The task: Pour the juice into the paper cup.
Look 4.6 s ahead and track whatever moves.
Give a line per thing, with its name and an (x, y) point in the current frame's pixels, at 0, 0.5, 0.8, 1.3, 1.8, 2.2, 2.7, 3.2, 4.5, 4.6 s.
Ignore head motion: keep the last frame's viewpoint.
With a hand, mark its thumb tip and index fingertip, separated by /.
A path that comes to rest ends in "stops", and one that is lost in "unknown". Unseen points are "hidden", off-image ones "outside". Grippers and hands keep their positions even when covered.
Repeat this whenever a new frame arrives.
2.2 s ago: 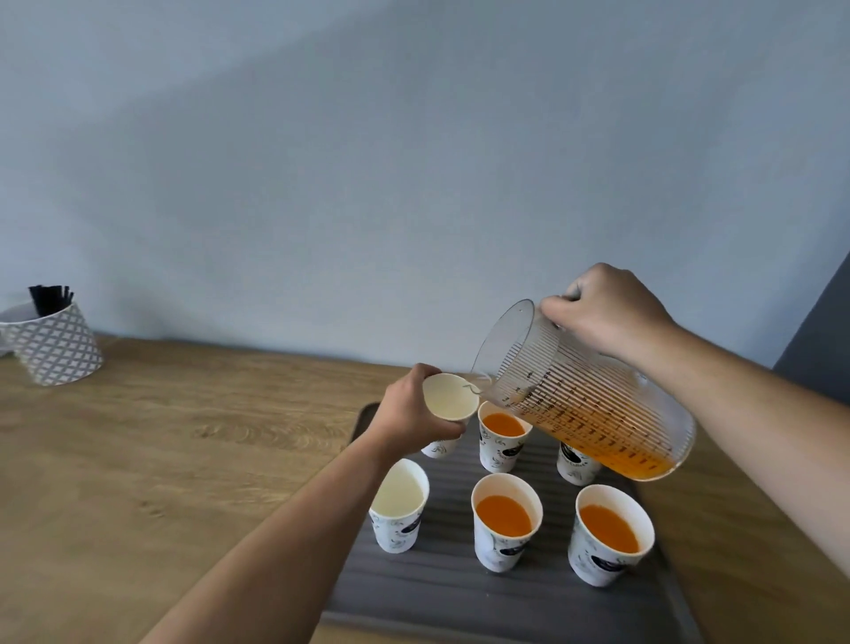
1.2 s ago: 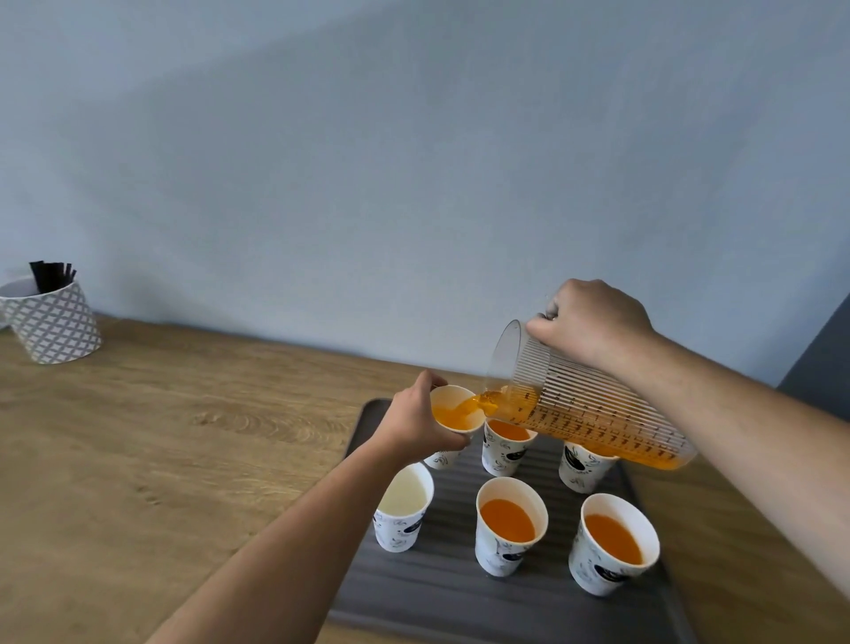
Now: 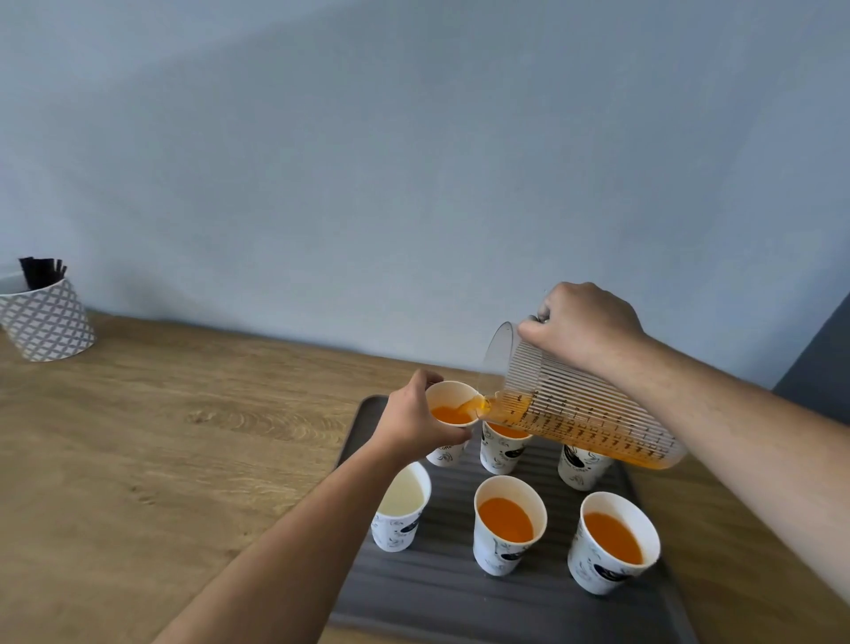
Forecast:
clear measuring jug: (582, 400) (580, 397) (580, 397) (579, 391) (589, 377) (593, 391) (583, 413) (540, 450) (519, 451) (519, 450)
white printed paper cup: (452, 421) (451, 423) (450, 425) (452, 416) (434, 416) (427, 422) stops
left hand: (473, 432)/(443, 376) (475, 433)/(441, 379) (473, 435)/(440, 378) (475, 417)/(440, 370) (454, 418)/(422, 369) (443, 432)/(414, 378) (427, 445)/(385, 390) (421, 537)/(395, 463) (424, 528)/(392, 466) (423, 528)/(393, 466)
right hand: (525, 317)/(557, 336) (521, 315)/(553, 338) (520, 317)/(552, 337) (554, 304)/(588, 312) (601, 285)/(637, 305) (603, 305)/(637, 322) (558, 325)/(603, 339) (488, 367)/(531, 383) (452, 376)/(489, 399) (451, 379)/(485, 402)

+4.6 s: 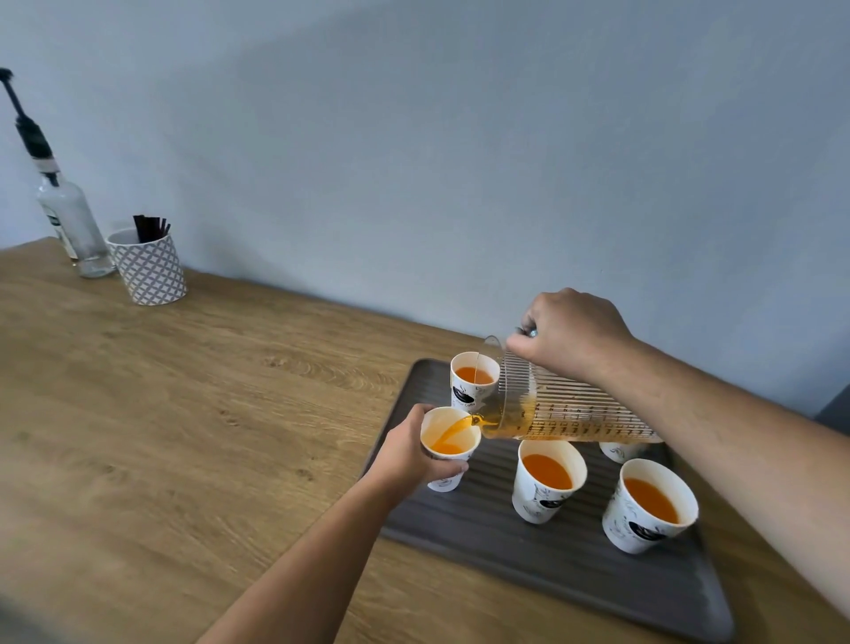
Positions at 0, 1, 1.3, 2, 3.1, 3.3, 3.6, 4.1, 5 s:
clear measuring jug: (568, 400) (564, 398) (563, 395) (569, 397) (689, 431) (683, 424) (685, 415) (678, 406) (793, 438)
left hand: (469, 468)/(444, 414) (469, 467)/(443, 414) (469, 467)/(443, 414) (473, 471)/(445, 413) (568, 494)/(538, 425) (563, 489)/(535, 426) (566, 490)/(536, 428) (567, 491)/(536, 430) (634, 486)/(603, 391)
right hand: (509, 332)/(540, 354) (500, 333)/(530, 352) (498, 332)/(533, 348) (525, 322)/(557, 336) (612, 356)/(660, 379) (602, 357)/(621, 368) (597, 361)/(625, 377) (590, 365)/(620, 374) outside

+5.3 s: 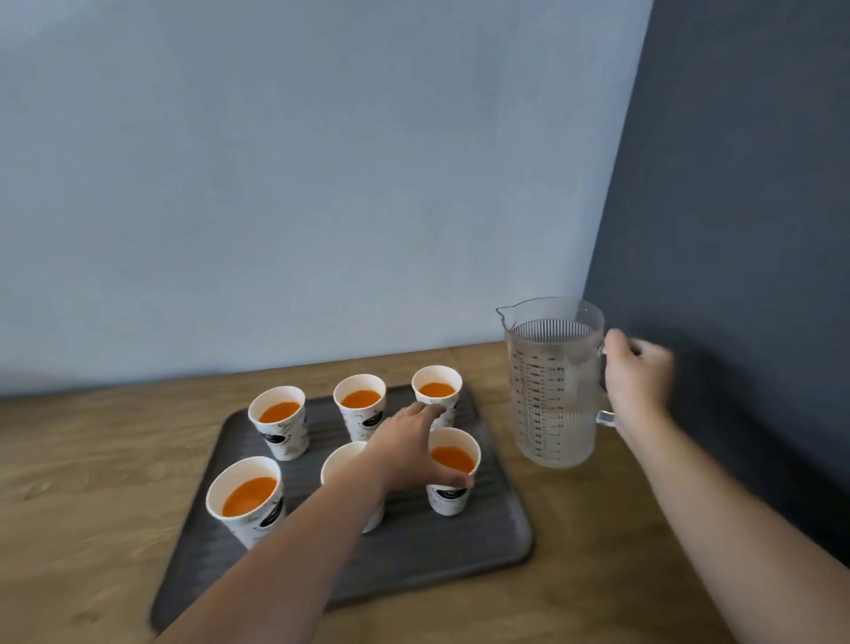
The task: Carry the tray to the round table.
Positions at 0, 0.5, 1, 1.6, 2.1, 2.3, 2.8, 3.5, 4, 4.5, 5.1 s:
dark ribbed tray: (352, 491) (352, 491) (352, 491) (352, 491) (359, 490) (357, 496) (354, 521) outside outside outside hidden
white printed paper cup: (282, 422) (282, 422) (282, 422) (282, 422) (285, 421) (286, 423) (290, 433) (384, 516) outside outside hidden
white printed paper cup: (248, 501) (248, 501) (248, 501) (248, 501) (255, 503) (252, 507) (247, 519) outside outside outside hidden
white printed paper cup: (351, 481) (351, 481) (351, 481) (351, 481) (360, 486) (357, 494) (353, 518) outside outside outside hidden
left hand: (471, 479)/(447, 401) (474, 478)/(465, 420) (465, 459)/(445, 393) (210, 444)/(196, 434) (223, 506)/(223, 461) (222, 507)/(223, 463) (224, 515)/(219, 466) (267, 611)/(280, 542) outside/(426, 608) (500, 627)/(512, 564) outside
right hand: (614, 339)/(608, 362) (619, 358)/(601, 378) (591, 358)/(595, 363) (488, 455)/(496, 425) (481, 457)/(484, 418) (484, 464)/(491, 421) (499, 504)/(494, 460) outside/(700, 591) outside outside unknown

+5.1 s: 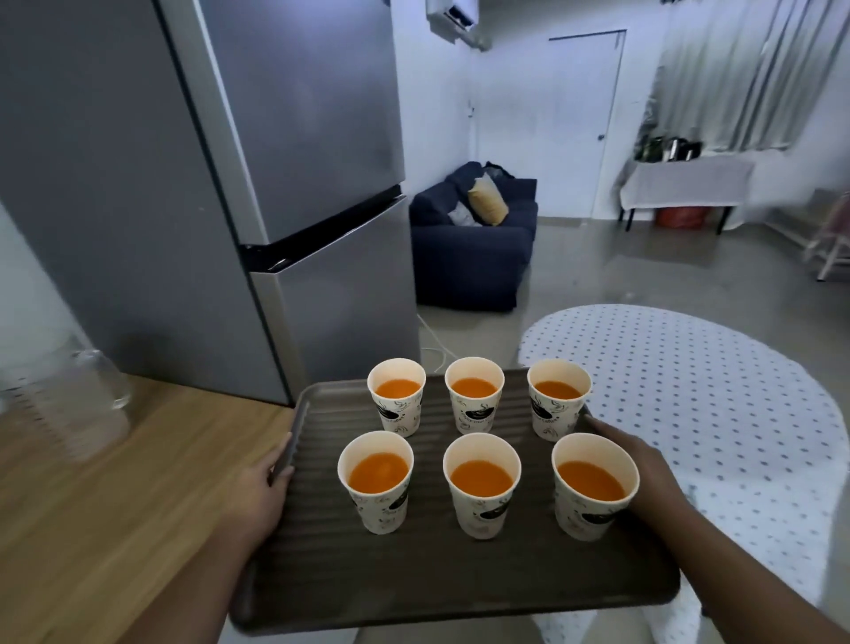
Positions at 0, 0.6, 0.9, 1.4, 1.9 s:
dark ribbed tray: (452, 494) (639, 421) (665, 395) (669, 364) (662, 372)
white printed paper cup: (397, 396) (618, 329) (647, 310) (654, 296) (650, 314)
white printed paper cup: (377, 481) (597, 391) (622, 361) (632, 339) (629, 352)
white printed paper cup: (481, 485) (670, 418) (691, 394) (693, 369) (684, 379)
left hand: (289, 466)/(289, 432) (514, 382)/(501, 353) (553, 355)/(544, 332) (585, 329)/(579, 314) (589, 337)/(583, 324)
right hand: (586, 443)/(586, 412) (788, 390)/(778, 374) (799, 381)/(798, 365) (777, 369)/(787, 350) (756, 377)/(764, 366)

